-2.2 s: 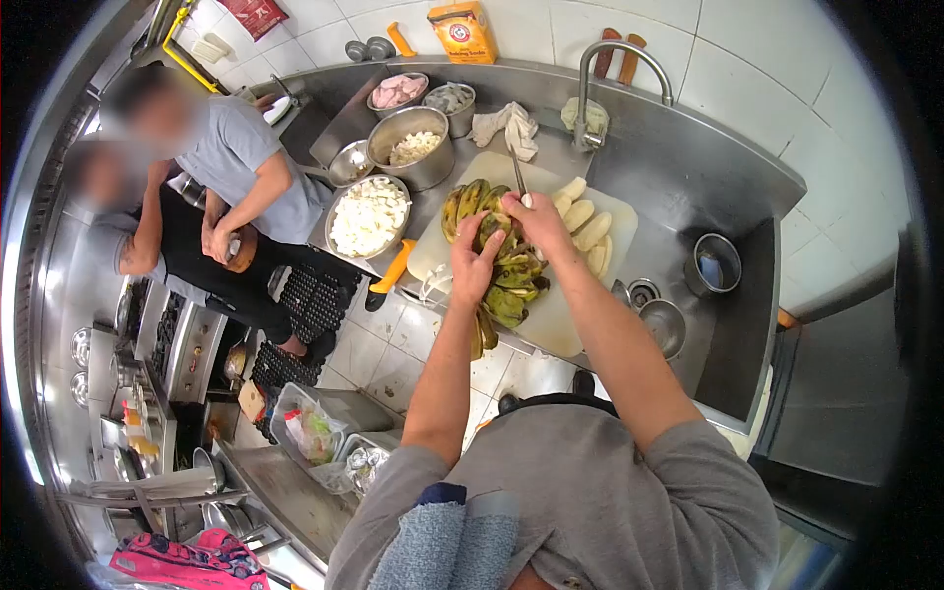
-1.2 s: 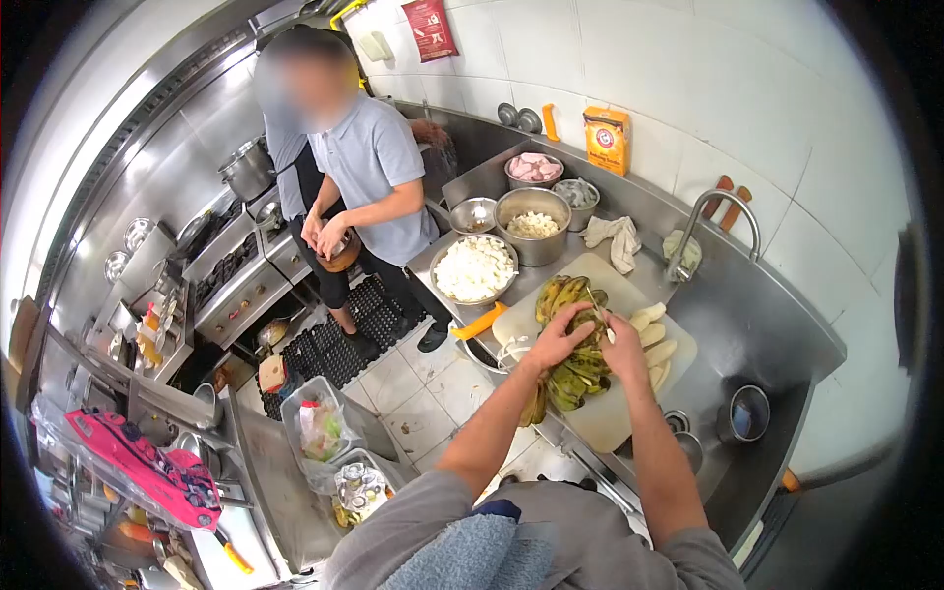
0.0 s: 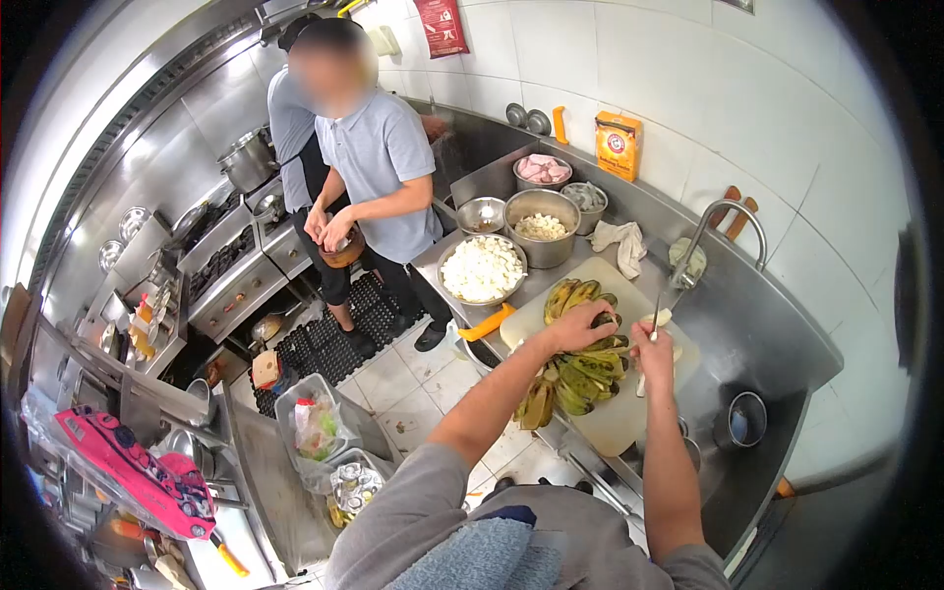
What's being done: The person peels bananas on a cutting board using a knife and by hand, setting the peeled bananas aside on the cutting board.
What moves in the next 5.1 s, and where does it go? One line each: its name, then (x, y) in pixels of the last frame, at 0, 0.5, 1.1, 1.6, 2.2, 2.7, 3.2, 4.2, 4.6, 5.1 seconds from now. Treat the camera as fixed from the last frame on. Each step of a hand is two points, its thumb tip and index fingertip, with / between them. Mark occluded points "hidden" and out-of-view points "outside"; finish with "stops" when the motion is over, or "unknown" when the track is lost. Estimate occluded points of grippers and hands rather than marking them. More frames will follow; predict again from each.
white-handled knife: (653, 330) (621, 314) (610, 323) (614, 312) (611, 315) (614, 351) (647, 366) (585, 355) (578, 352) (579, 344)
banana peel: hidden (588, 329) (587, 328) (588, 332) (588, 323) (361, 458) hidden hidden hidden hidden
left hand: (614, 331)/(612, 318) (595, 331)/(592, 315) (593, 333)/(590, 315) (594, 339)/(590, 321) (584, 337)/(584, 320) (360, 458)/(352, 453) (459, 402)/(458, 394) (596, 333)/(610, 317) (586, 323)/(598, 310) (586, 322)/(599, 309)
right hand: (634, 327)/(634, 328) (605, 314)/(604, 324) (607, 334)/(602, 322) (610, 321)/(610, 315) (588, 325)/(594, 326) (583, 351)/(583, 349) (626, 368)/(621, 363) (581, 360)/(569, 360) (564, 363)/(573, 360) (567, 357)/(586, 347)

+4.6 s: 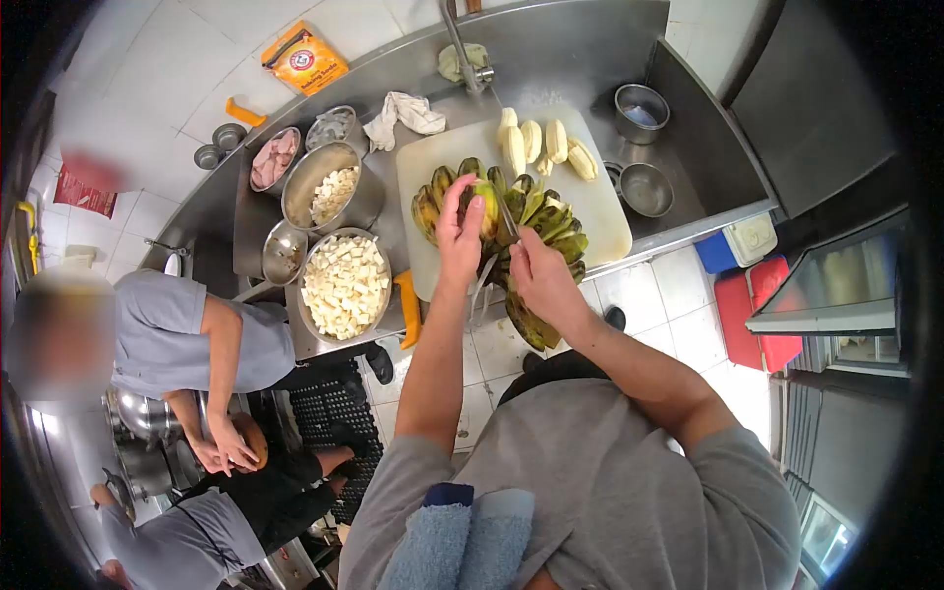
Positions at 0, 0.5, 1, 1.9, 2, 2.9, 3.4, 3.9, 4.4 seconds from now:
white-handled knife: (510, 227) (504, 220) (506, 233) (504, 257) (501, 264) (485, 154) (506, 168) (491, 170) (484, 160)
right hand: (515, 250)/(515, 237) (512, 243)/(512, 214) (513, 258)/(511, 233) (515, 282)/(516, 271) (515, 288)/(516, 278) (486, 184)/(490, 184) (503, 191)/(488, 177) (497, 195)/(494, 180) (489, 191)/(488, 177)

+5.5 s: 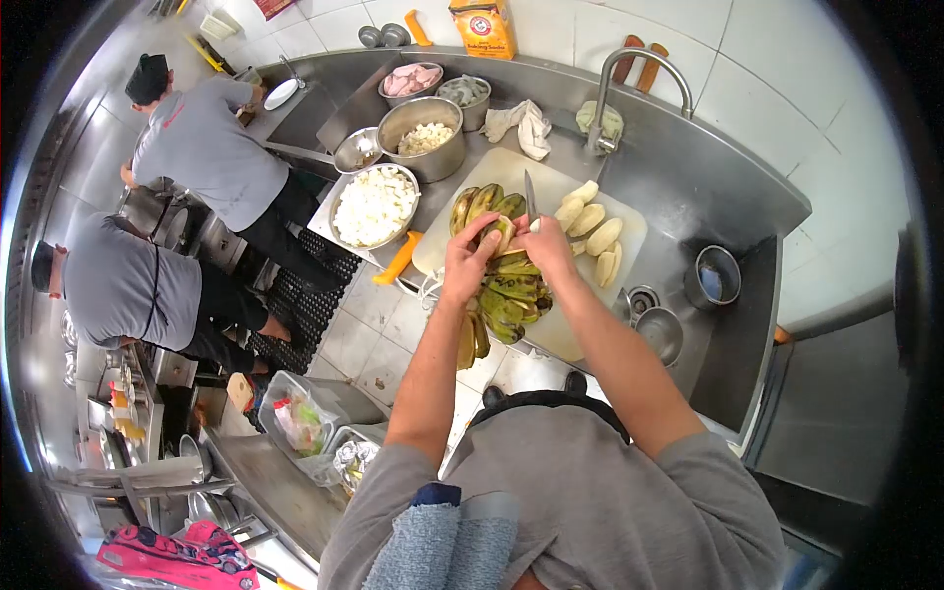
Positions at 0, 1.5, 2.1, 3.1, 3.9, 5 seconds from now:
white-handled knife: (531, 206) (478, 211) (494, 211) (503, 226) (505, 232) (520, 229)
single banana: (497, 235) (467, 239) (469, 237) (477, 241) (463, 248) (459, 260)
left hand: (498, 236)/(498, 218) (457, 236)/(449, 222) (453, 230)/(450, 218) (492, 230)/(470, 223) (467, 242)/(462, 230) (453, 257)/(451, 248)
right hand: (510, 236)/(513, 230) (478, 235)/(480, 226) (484, 233)/(482, 220) (494, 231)/(488, 222) (490, 249)/(492, 236) (507, 243)/(514, 239)

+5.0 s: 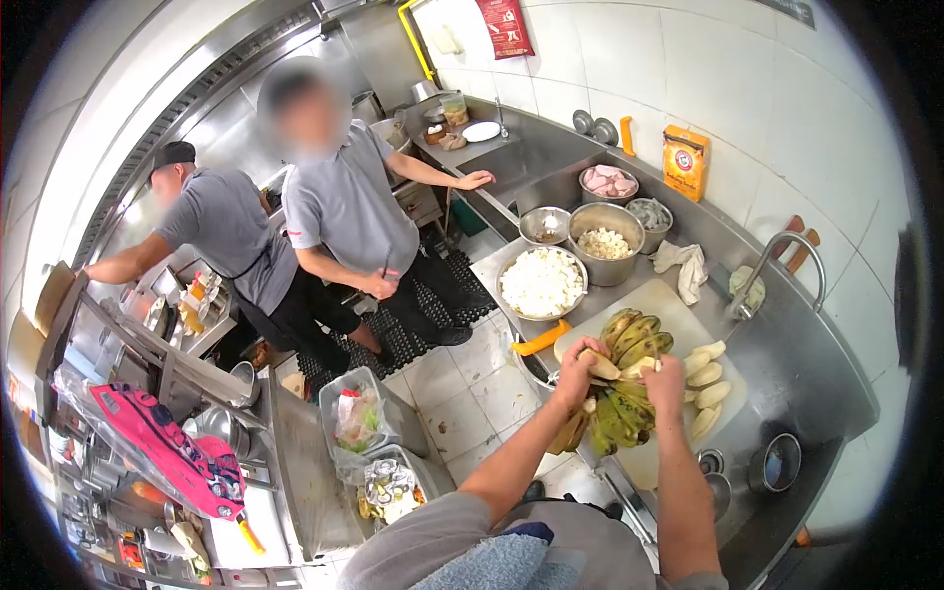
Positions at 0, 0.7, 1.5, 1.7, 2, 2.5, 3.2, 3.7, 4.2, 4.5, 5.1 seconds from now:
white-handled knife: (656, 361) (637, 350) (648, 341) (652, 339) (653, 349) (652, 348) (651, 329) stops
single banana: (600, 366) (620, 353) (631, 358) (630, 361) (632, 360) (638, 355) stops
left hand: (597, 362)/(599, 353) (611, 358)/(609, 340) (620, 349)/(619, 341) (615, 355)/(610, 348) (626, 364)/(618, 353) (628, 350)/(622, 349) (627, 338)/(623, 340) stops
right hand: (642, 369)/(647, 368) (620, 351)/(622, 342) (639, 349)/(644, 342) (639, 346)/(642, 340) (638, 347)/(638, 337) (636, 347)/(644, 337) (637, 339)/(644, 327) (638, 332)/(647, 332) (643, 331)/(649, 333) (643, 331)/(649, 330) (635, 331)/(645, 335)

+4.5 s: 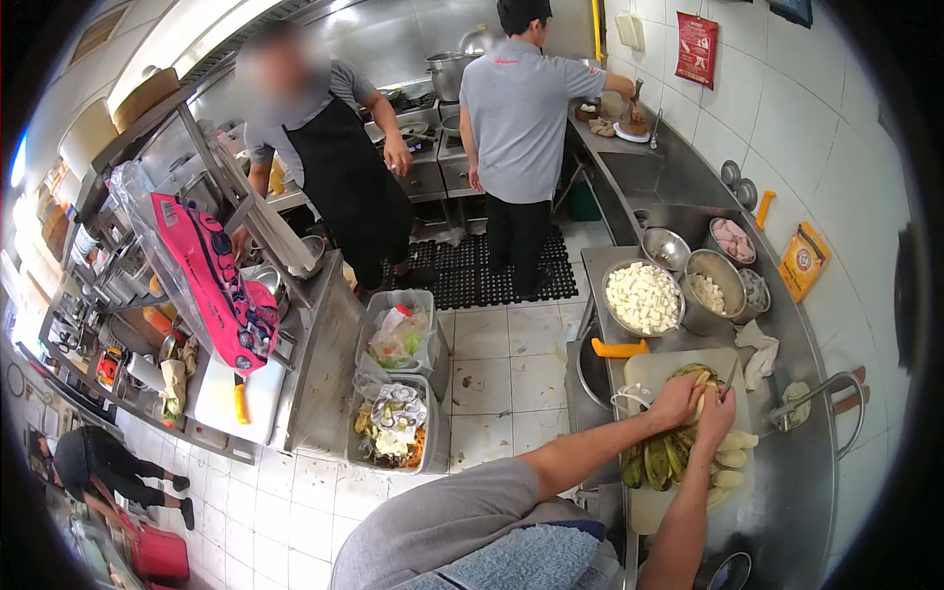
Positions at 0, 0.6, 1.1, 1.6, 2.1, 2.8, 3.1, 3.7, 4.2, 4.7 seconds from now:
white-handled knife: (729, 383) (726, 386) (727, 393) (723, 410) (725, 405) (719, 386) (739, 397) (751, 514) (736, 512) (758, 483)
single banana: (701, 401) (696, 402) (703, 400) (691, 421) (697, 423) (673, 404) (645, 368) (739, 486) (740, 474) (737, 458)
left hand: (701, 385)/(695, 384) (699, 386)/(692, 385) (698, 390)/(693, 384) (677, 377)/(662, 365) (691, 437)/(693, 409) (675, 420)/(679, 398) (645, 360)/(650, 358) (690, 428)/(699, 409) (686, 426)/(702, 416) (719, 450)/(734, 439)
right hand: (713, 388)/(716, 390) (709, 384)/(712, 393) (706, 395)/(715, 400) (703, 415)/(706, 417) (707, 407)/(707, 403) (711, 396)/(713, 389) (729, 401)/(731, 401) (746, 498)/(744, 490) (747, 483)/(749, 477) (754, 461)/(752, 460)

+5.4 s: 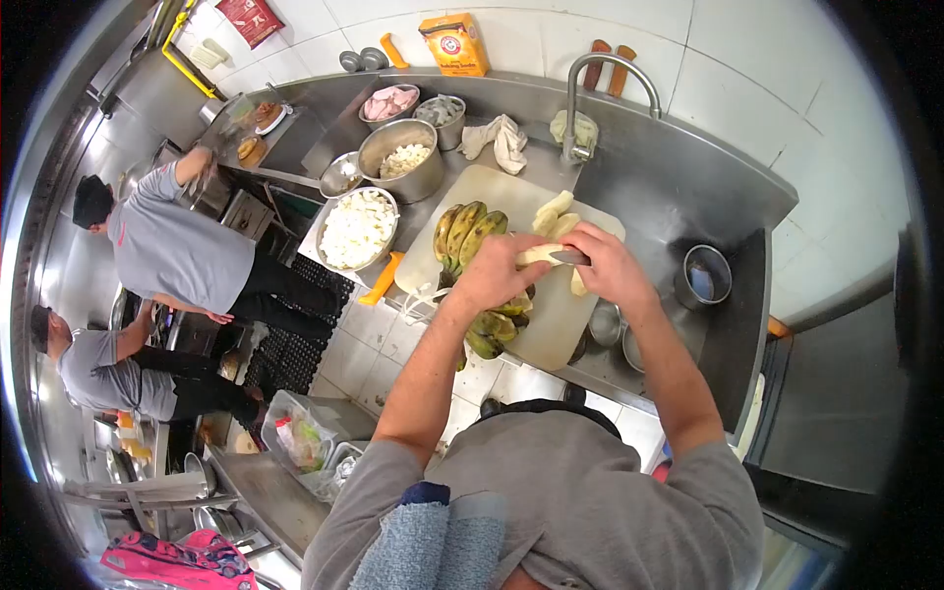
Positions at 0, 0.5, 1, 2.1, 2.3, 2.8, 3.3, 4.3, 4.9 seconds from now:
white-handled knife: (572, 258) (627, 229) (627, 256) (551, 214) (532, 204) (560, 269) (519, 235) (472, 233) (470, 226)
single banana: (541, 255) (533, 210) (524, 217) hidden hidden (521, 210) stops
left hand: (545, 271)/(546, 245) (532, 221)/(531, 197) (534, 200)/(529, 193) (325, 449)/(328, 449) (350, 356)/(345, 349) (503, 234)/(492, 212) (489, 238)/(469, 216) (479, 245)/(461, 225) (479, 246)/(463, 229)
right hand: (573, 263)/(563, 242) (606, 231)/(600, 233) (594, 267)/(599, 264) (551, 251)/(544, 251) (502, 200)/(501, 191) (557, 246)/(543, 248) (522, 239)/(515, 229) (486, 239)/(477, 214) (476, 233)/(475, 217)

